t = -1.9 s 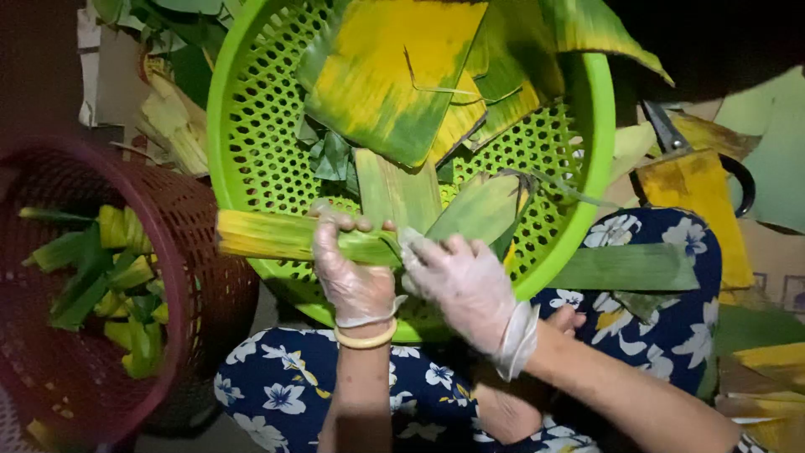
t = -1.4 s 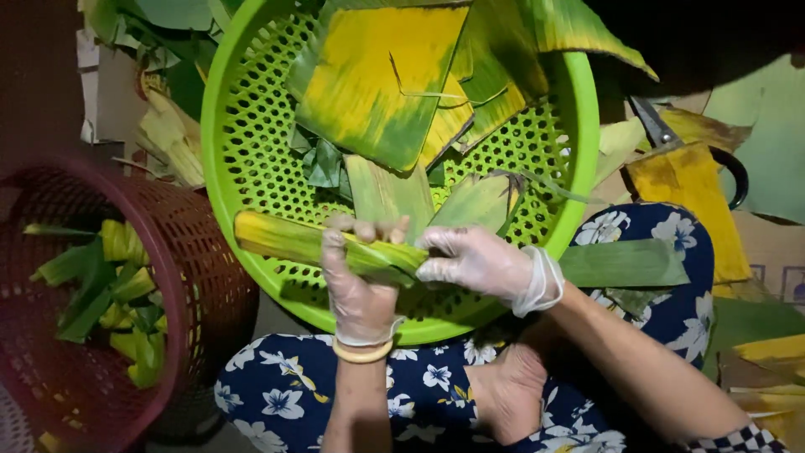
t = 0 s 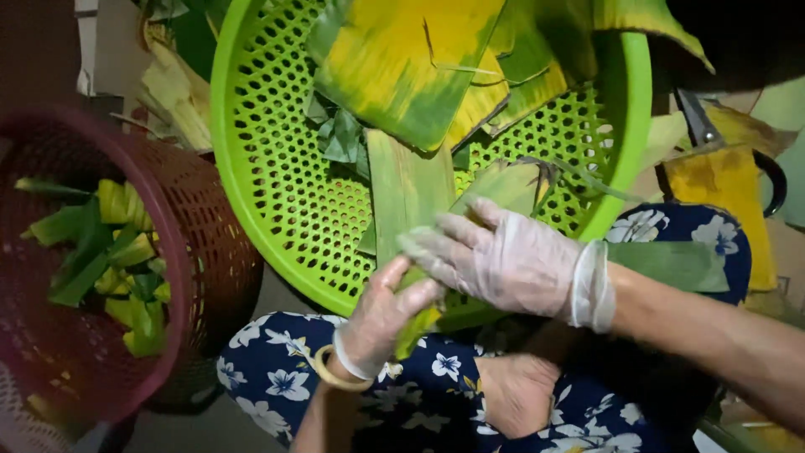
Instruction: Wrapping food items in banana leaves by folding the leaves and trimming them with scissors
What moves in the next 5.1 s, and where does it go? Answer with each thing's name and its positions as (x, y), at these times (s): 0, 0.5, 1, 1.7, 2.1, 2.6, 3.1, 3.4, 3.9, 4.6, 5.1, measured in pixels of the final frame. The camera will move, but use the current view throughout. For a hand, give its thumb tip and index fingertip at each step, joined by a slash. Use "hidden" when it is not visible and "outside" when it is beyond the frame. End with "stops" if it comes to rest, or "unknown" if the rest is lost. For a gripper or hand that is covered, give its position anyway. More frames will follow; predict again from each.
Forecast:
folded yellow-green banana leaf packet: (418, 308) (300, 291) (131, 285) (145, 300) stops
square yellow banana leaf with green edge: (405, 60) (405, 60) (405, 60) (415, 41) (237, 77) (400, 200) (370, 190) stops
pale green and yellow banana leaf: hidden hidden hidden hidden (408, 56) (408, 56) (408, 56) (352, 76) (252, 181) (360, 165) (355, 134)
small green banana leaf piece: hidden hidden hidden hidden hidden hidden hidden hidden hidden (427, 31) (340, 158)
narrow pale green leaf with brown tip: (503, 189) (503, 189) (503, 189) (503, 189) (471, 224) (462, 212) stops
left hand: (439, 279)/(445, 238) (319, 265)/(291, 271) (153, 280)/(112, 264) (442, 151)/(431, 65) (298, 213)/(266, 177) (383, 204)/(369, 190) (361, 176)/(358, 167) (335, 210)/(334, 175) (250, 217)/(240, 197) (329, 210)/(319, 187) (339, 202)/(341, 183)
right hand: (449, 270)/(408, 243) (332, 361)/(318, 285) (453, 267)/(446, 222) (452, 284)/(457, 177) (497, 169)/(519, 123) (469, 115)/(503, 57) (438, 115)/(496, 31) (396, 197)/(393, 184) (358, 85)/(320, 70) (412, 70)/(439, 36) (345, 193)/(360, 155)

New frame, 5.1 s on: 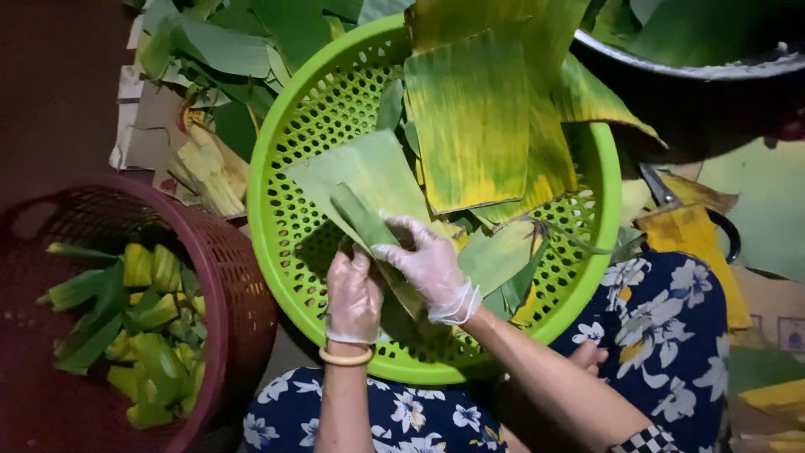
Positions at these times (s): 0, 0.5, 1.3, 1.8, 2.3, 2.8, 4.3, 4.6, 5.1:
pale green and yellow banana leaf: (365, 201) (359, 237) (344, 263) (337, 299) (372, 282) (353, 275) (334, 271) (344, 280) (397, 264)
small green banana leaf piece: (365, 220) (346, 255) hidden hidden hidden hidden hidden hidden hidden
narrow pale green leaf with brown tip: (493, 258) (493, 258) (493, 258) (496, 264) (457, 214) (367, 245) (341, 250) (355, 258) hidden
left hand: (362, 259)/(362, 242) (370, 273)/(365, 261) (377, 282)/(374, 260) (343, 270)/(346, 275) (383, 279)/(376, 254) (371, 293)/(370, 276) (368, 258)/(377, 270) (360, 262)/(383, 249) (466, 269)/(431, 259)
right hand: (369, 250)/(382, 217) (397, 279)/(419, 207) (398, 315)/(389, 269) (441, 296)/(428, 254) (463, 235)/(472, 216) (409, 299)/(410, 261) (404, 310)/(408, 291) (403, 295)/(407, 277) (444, 304)/(441, 266)

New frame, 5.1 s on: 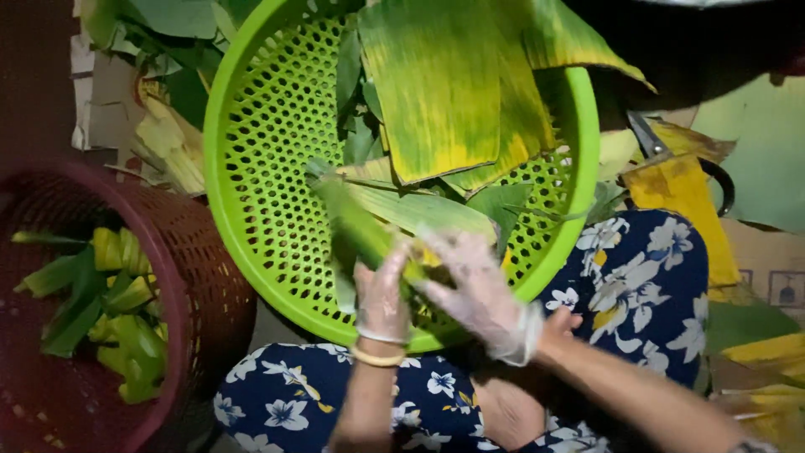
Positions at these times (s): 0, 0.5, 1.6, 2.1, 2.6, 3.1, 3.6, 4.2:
pale green and yellow banana leaf: (375, 237) (445, 323) (767, 228) outside (803, 348) (665, 284) (652, 294) (409, 318)
large dark green banana leaf: hidden (767, 321) (767, 321) (767, 321) (762, 355) (607, 363) (612, 361) (639, 308)
left hand: (431, 245)/(399, 233) (469, 302)/(464, 256) (541, 291)/(545, 283) (716, 403)/(736, 396) (732, 360)/(758, 328) (556, 328)/(563, 301) (534, 284)/(536, 291) (411, 319)/(409, 312)
right hand: (411, 282)/(406, 241) (475, 296)/(436, 268) (780, 251)/(764, 214) outside outside/(801, 338) (691, 302)/(643, 258) (679, 312)/(635, 277) (436, 312)/(404, 288)

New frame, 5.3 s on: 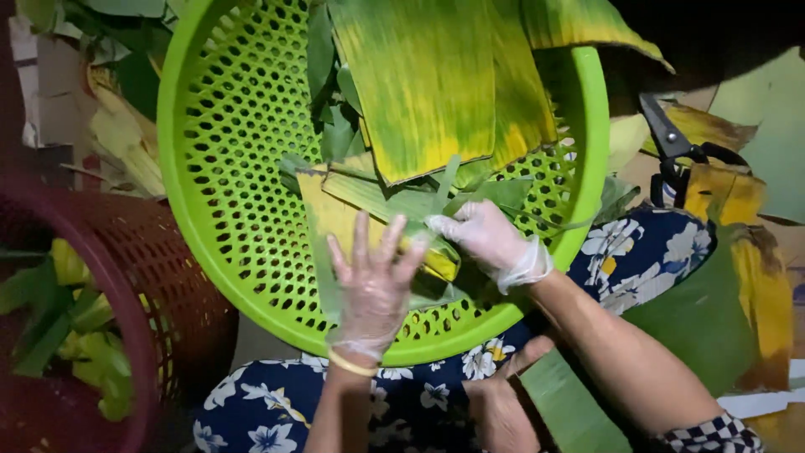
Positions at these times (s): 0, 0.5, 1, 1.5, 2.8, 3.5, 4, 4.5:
pale green and yellow banana leaf: (421, 258) (408, 235) (409, 261) (403, 256) (402, 261) (399, 265) (418, 272) (49, 344)
thin green leaf strip: (443, 195) (438, 247) (418, 236) (394, 240) (401, 241) (400, 260) (416, 282) hidden
left hand: (400, 258)/(427, 237) (418, 299)/(391, 220) (392, 237)/(378, 226) (384, 252)/(377, 230) (376, 272)/(382, 238) (379, 279)/(375, 241) (391, 266)/(389, 242) (55, 335)/(6, 347)
right hand: (438, 233)/(448, 242) (453, 240)/(426, 238) (416, 261)/(440, 253) (427, 254)/(414, 244) (415, 264)/(408, 242) (410, 256)/(415, 258) (424, 288)/(428, 286) (434, 191)/(440, 199)

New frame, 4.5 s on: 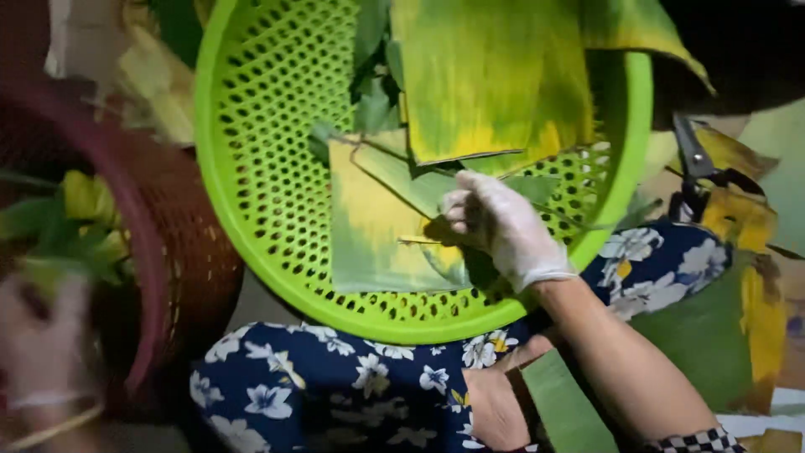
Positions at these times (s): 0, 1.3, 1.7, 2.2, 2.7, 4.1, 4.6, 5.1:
square yellow banana leaf with green edge: (384, 220) (316, 217) (300, 218) (297, 203) (277, 197) (293, 194) stops
pale green and yellow banana leaf: (53, 277) (104, 308) stops
square green banana leaf with yellow streaks: (463, 76) (435, 100) (440, 101) (449, 103) (437, 106) hidden hidden hidden
pale yellow-green banana leaf sheet: hidden hidden hidden hidden (360, 236) (342, 180) (329, 155) (406, 271)
tapered pale green banana leaf piece: (421, 182) (421, 182) (421, 182) (421, 182) (421, 182) (418, 199) (356, 197) (381, 257)
left hand: (61, 268)/(9, 273) (278, 218)/(265, 202) (271, 217)/(237, 198) (433, 192)/(432, 191) (305, 212)/(293, 208) (321, 228)/(315, 196) (349, 210)/(342, 177) (383, 269)/(399, 220)
right hand: (461, 177)/(465, 185) (448, 214)/(461, 152) (468, 154)/(462, 142) (547, 149)/(548, 117) (509, 121)/(522, 81) (392, 195)/(393, 156) (361, 230)/(363, 191) (401, 219)/(408, 122)

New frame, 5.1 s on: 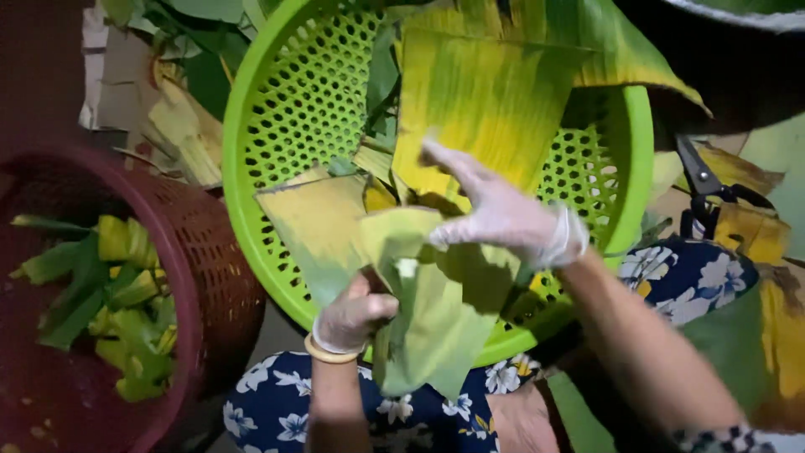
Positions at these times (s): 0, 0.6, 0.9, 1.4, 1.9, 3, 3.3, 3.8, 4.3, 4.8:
pale yellow-green banana leaf sheet: (428, 296) (378, 244) (353, 255) (379, 268) (373, 260) (469, 284) (465, 291) (462, 303) (462, 304) (443, 278)
left hand: (406, 295)/(418, 247) (385, 280)/(398, 260) (377, 263)/(375, 227) (423, 262)/(393, 237) (397, 242)/(410, 244) (483, 299)/(459, 254) (491, 310)/(476, 255) (489, 320)/(486, 290) (495, 297)/(465, 246) (447, 277)/(416, 241)
right hand: (422, 246)/(423, 155) (416, 286)/(420, 230) (393, 302)/(385, 243) (427, 311)/(419, 279) (467, 292)/(457, 275) (501, 266)/(491, 250) (514, 269)/(484, 268) (500, 287)/(500, 287) (471, 307)/(463, 256) (459, 312)/(451, 262)

